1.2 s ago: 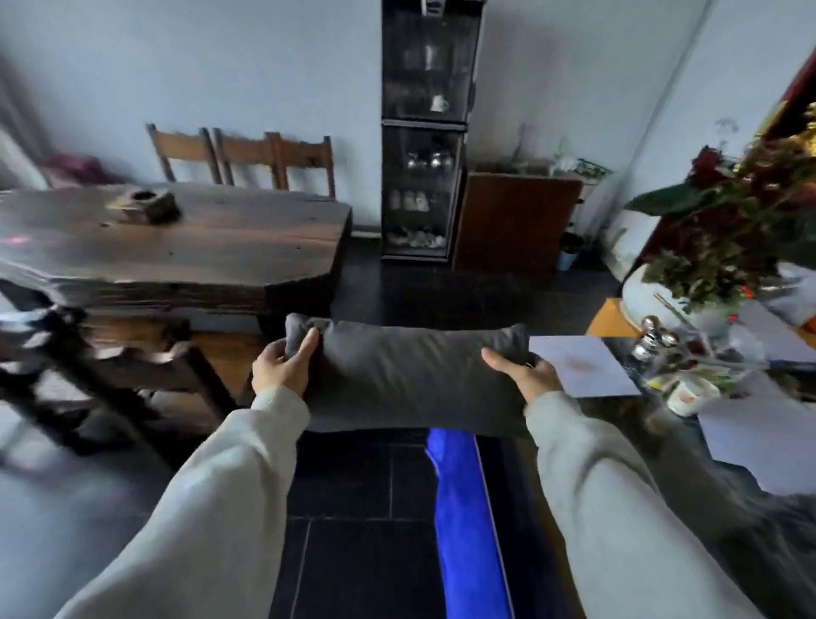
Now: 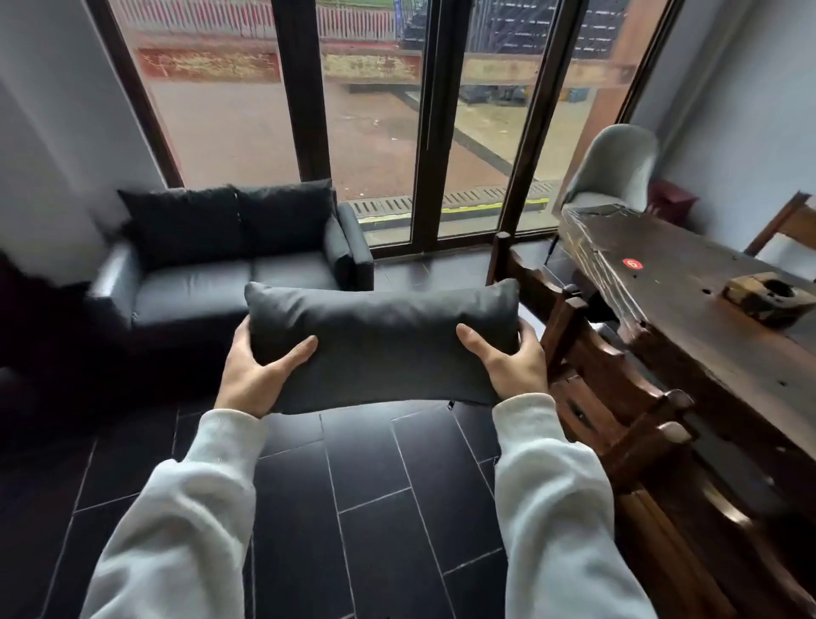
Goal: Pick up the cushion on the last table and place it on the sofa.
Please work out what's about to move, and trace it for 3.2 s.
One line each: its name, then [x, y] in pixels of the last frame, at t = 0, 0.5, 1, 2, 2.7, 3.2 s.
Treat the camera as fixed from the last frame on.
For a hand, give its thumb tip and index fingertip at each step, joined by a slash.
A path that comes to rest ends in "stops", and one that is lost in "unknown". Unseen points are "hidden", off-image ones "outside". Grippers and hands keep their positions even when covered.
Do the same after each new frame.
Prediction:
dark gray rectangular cushion: [384, 347] [232, 256] [167, 201] [131, 163] [135, 238] [139, 270]
left hand: [317, 342]/[275, 310] [173, 255]/[139, 244] [111, 193]/[79, 187] [80, 166]/[68, 172] [128, 258]/[111, 268] [141, 291]/[124, 291]
right hand: [457, 326]/[495, 313] [279, 232]/[316, 230] [204, 181]/[245, 181] [159, 147]/[172, 140] [139, 215]/[147, 217] [143, 253]/[143, 254]

